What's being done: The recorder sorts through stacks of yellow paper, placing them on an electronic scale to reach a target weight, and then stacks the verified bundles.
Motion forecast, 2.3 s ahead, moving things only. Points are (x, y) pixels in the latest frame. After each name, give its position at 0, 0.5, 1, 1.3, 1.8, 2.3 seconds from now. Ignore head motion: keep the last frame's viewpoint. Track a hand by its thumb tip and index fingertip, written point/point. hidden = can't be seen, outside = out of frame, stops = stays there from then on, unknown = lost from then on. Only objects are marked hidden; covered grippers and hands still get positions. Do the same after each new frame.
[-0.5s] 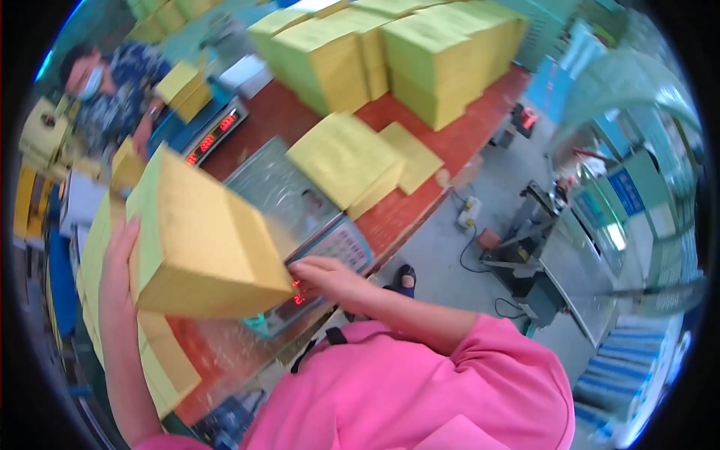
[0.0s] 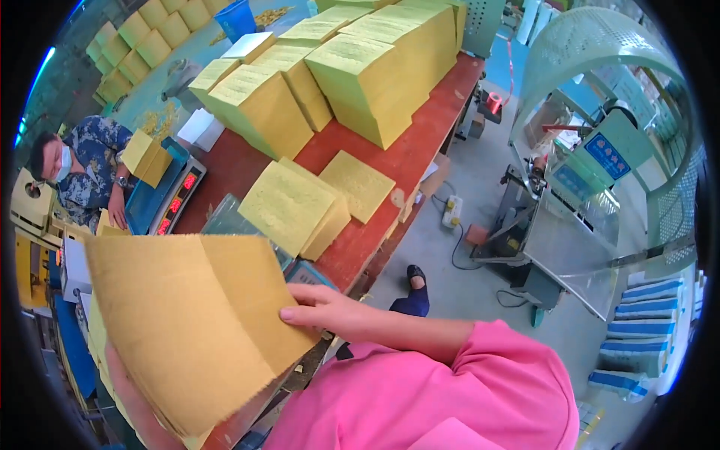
thick stack of yellow paper: (191, 321) (408, 152) (421, 131) (438, 115) (445, 105) (476, 165)
left hand: (111, 340)/(122, 318) (396, 121)/(392, 131) (426, 104)/(420, 121) (436, 94)/(431, 109) (439, 84)/(440, 96) (474, 139)/(458, 133)
right hand: (281, 313)/(265, 304) (459, 171)/(440, 171) (470, 164)/(448, 169) (485, 153)/(460, 155) (487, 150)/(464, 150) (489, 188)/(469, 189)

